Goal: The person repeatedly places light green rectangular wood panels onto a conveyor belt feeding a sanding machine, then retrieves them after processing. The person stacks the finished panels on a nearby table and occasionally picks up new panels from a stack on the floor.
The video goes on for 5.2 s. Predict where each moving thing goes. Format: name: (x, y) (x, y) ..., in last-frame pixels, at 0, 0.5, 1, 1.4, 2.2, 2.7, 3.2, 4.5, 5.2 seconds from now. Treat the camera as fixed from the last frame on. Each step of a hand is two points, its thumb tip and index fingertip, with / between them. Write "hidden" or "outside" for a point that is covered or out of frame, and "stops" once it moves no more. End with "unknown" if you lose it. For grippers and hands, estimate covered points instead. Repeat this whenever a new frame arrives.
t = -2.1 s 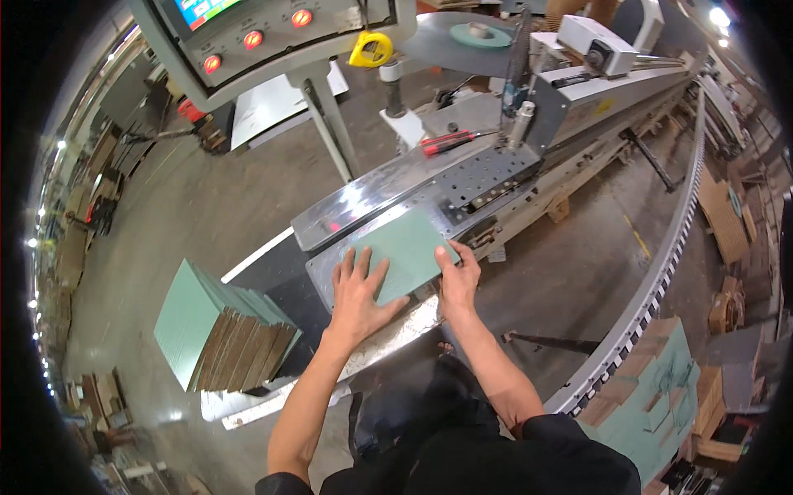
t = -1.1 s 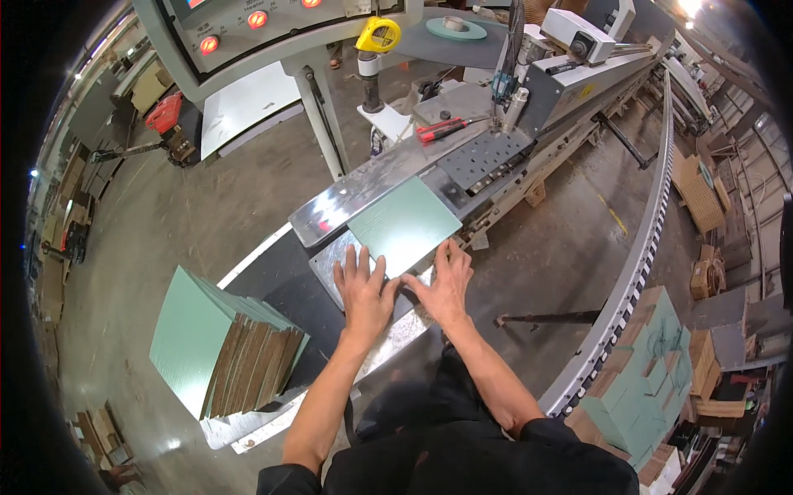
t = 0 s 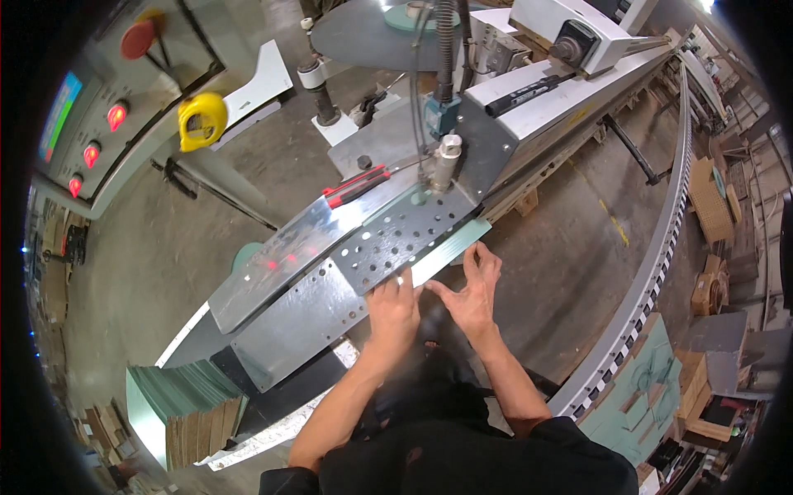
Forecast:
light green wood panel: (431, 250) (499, 204) hidden hidden hidden hidden hidden hidden hidden
light green wood panel: (146, 417) (146, 417) (146, 417) (155, 406) (171, 434) (314, 335) (310, 310) (350, 288) (459, 243)
left hand: (418, 290)/(406, 263) (472, 301)/(472, 273) (190, 436)/(130, 403) (187, 438)/(137, 386) (212, 475)/(147, 416) (332, 374)/(296, 319) (308, 349)/(286, 317) (344, 343)/(323, 315) (436, 275)/(423, 250)
right hand: (429, 285)/(466, 245) (482, 234)/(507, 208) (394, 341)/(392, 326) (328, 389)/(319, 375) (317, 411)/(303, 397) (353, 367)/(366, 340) (318, 359)/(360, 323) (354, 338)/(406, 292) (444, 270)/(494, 225)

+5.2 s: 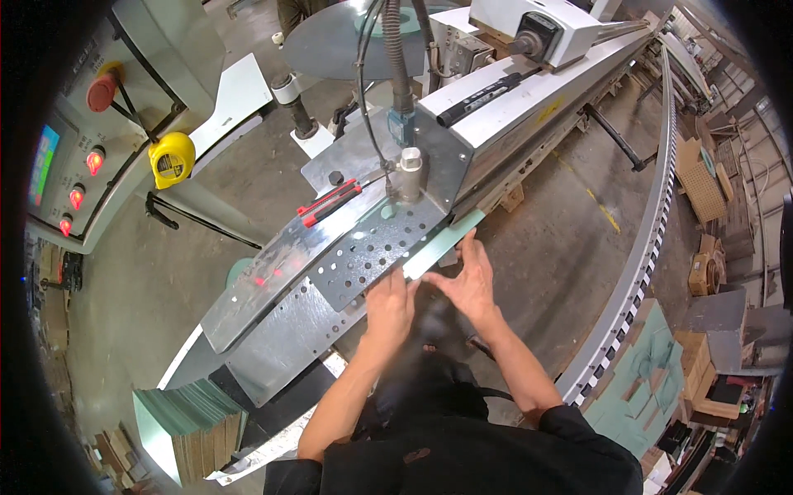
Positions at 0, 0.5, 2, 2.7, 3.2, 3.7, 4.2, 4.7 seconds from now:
light green wood panel: (435, 249) (491, 189) hidden hidden hidden hidden hidden hidden
light green wood panel: (154, 436) (154, 436) (226, 471) (287, 335) (289, 336) (290, 334) (317, 309) (394, 265)
left hand: (415, 283)/(399, 259) (369, 375)/(360, 353) (260, 490)/(202, 446) (321, 361)/(298, 322) (288, 380)/(262, 356) (295, 380)/(271, 358) (325, 359)/(296, 334) (388, 311)/(369, 286)
right hand: (423, 277)/(471, 227) (466, 232)/(498, 199) (328, 394)/(322, 374) (342, 381)/(343, 356) (311, 372)/(344, 340) (312, 369)/(342, 341) (346, 345)/(372, 309) (408, 293)/(441, 250)

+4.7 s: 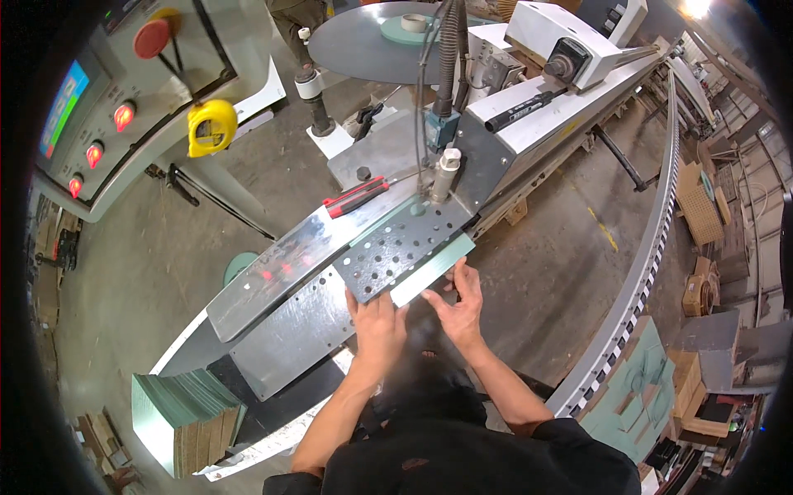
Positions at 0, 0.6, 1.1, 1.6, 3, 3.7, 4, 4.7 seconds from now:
light green wood panel: (415, 262) (494, 209) hidden hidden hidden hidden hidden hidden
light green wood panel: (152, 424) (152, 424) (155, 413) (152, 410) (294, 343) (305, 335) (330, 307) (377, 267)
left hand: (404, 309)/(387, 283) (438, 357)/(435, 322) (193, 452)/(140, 397) (180, 450)/(135, 391) (292, 376)/(272, 350) (309, 373)/(290, 347) (335, 354)/(325, 326) (371, 330)/(357, 306)
right hand: (425, 292)/(461, 251) (482, 248)/(497, 228) (381, 362)/(375, 343) (346, 392)/(342, 372) (305, 371)/(347, 338) (322, 366)/(366, 334) (345, 347)/(394, 301) (387, 320)/(431, 276)

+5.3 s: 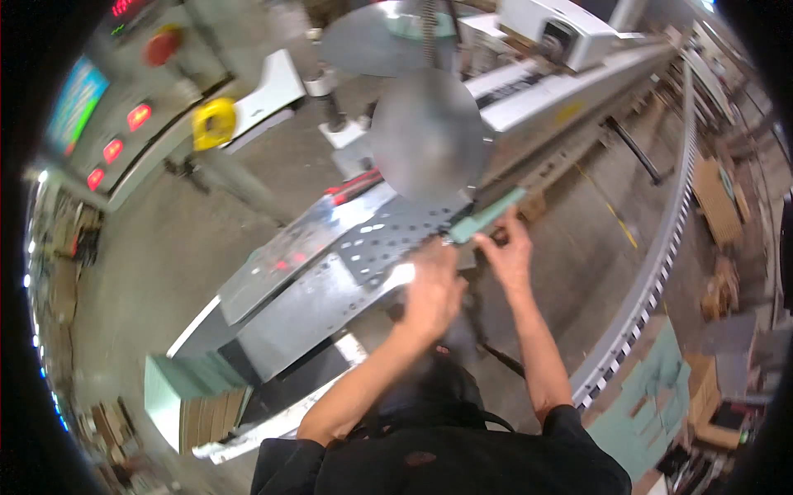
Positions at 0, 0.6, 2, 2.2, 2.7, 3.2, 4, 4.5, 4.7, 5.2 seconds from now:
light green wood panel: (487, 215) (529, 194) hidden hidden hidden hidden hidden hidden hidden hidden
light green wood panel: (162, 402) (166, 392) (313, 322) (307, 309) (305, 315) (304, 316) (391, 251) (476, 229) (497, 207) (554, 180)
left hand: (460, 286)/(455, 256) (198, 430)/(155, 382) (318, 360)/(297, 308) (323, 346)/(305, 314) (306, 361)/(285, 333) (303, 357)/(287, 333) (380, 312)/(364, 281) (443, 262)/(433, 239) (445, 290)/(447, 265) (193, 394)/(157, 352)
right hand: (476, 240)/(502, 214) (390, 334)/(387, 314) (341, 360)/(358, 331) (338, 354)/(356, 326) (315, 356)/(354, 324) (314, 356)/(352, 326) (392, 307)/(431, 267) (453, 257)/(492, 223) (470, 237)/(507, 206) (393, 318)/(403, 289)

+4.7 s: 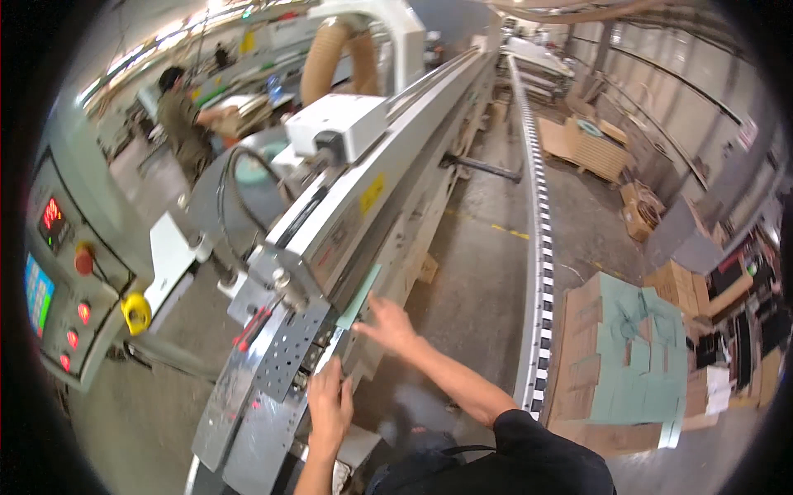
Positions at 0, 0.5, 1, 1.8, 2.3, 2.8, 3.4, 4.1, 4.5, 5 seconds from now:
light green wood panel: (358, 297) (391, 249) hidden hidden hidden hidden hidden hidden hidden hidden
light green wood panel: hidden hidden hidden (275, 486) (260, 440) (261, 444) (265, 442) (297, 376) (348, 337) (380, 275)
left hand: (347, 381)/(336, 362) outside outside outside/(270, 458) (300, 454)/(268, 420) (282, 484)/(253, 467) (285, 483)/(263, 468) (315, 426)/(292, 407) (341, 368)/(323, 353) (345, 447)/(324, 424)
right hand: (353, 330)/(370, 290) (332, 422)/(327, 396) (319, 461)/(311, 439) (330, 485)/(324, 471) (318, 469)/(309, 444) (295, 477)/(303, 436) (291, 477)/(302, 437) (322, 417)/(331, 369) (351, 362)/(363, 315) (370, 330)/(374, 306)

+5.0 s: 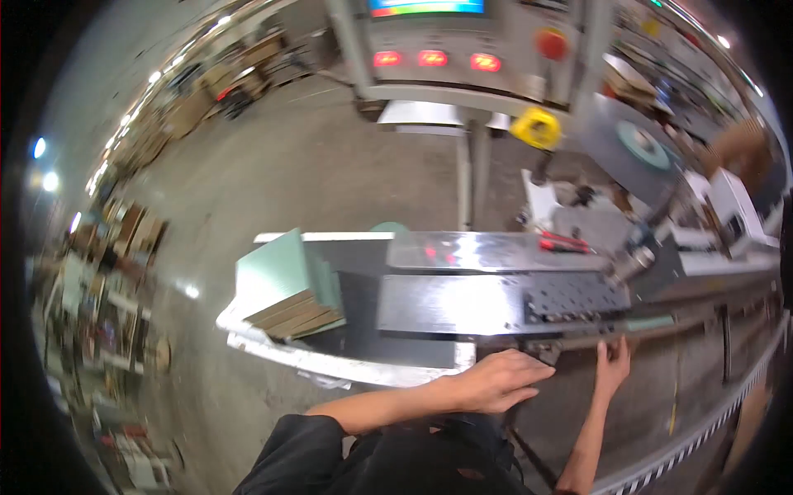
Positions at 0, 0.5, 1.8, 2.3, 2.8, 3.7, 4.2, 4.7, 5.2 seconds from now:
light green wood panel: (271, 273) (274, 282) (464, 324) (467, 304) (455, 309) (501, 305) (582, 315) (631, 317) (666, 320)
left hand: (526, 391)/(546, 365) (286, 323)/(276, 257) (451, 351)/(472, 300) (465, 344)/(470, 300) (432, 340)/(434, 295) (457, 342)/(464, 305) (542, 340)/(548, 313) (565, 373)/(581, 350) (287, 323)/(274, 253)
right hand: (599, 343)/(618, 333) (488, 354)/(503, 336) (470, 349)/(478, 343) (490, 332)/(485, 337) (448, 348)/(496, 342) (476, 345)/(534, 337) (555, 342)/(603, 329) (606, 331)/(636, 325) (519, 370)/(535, 357)

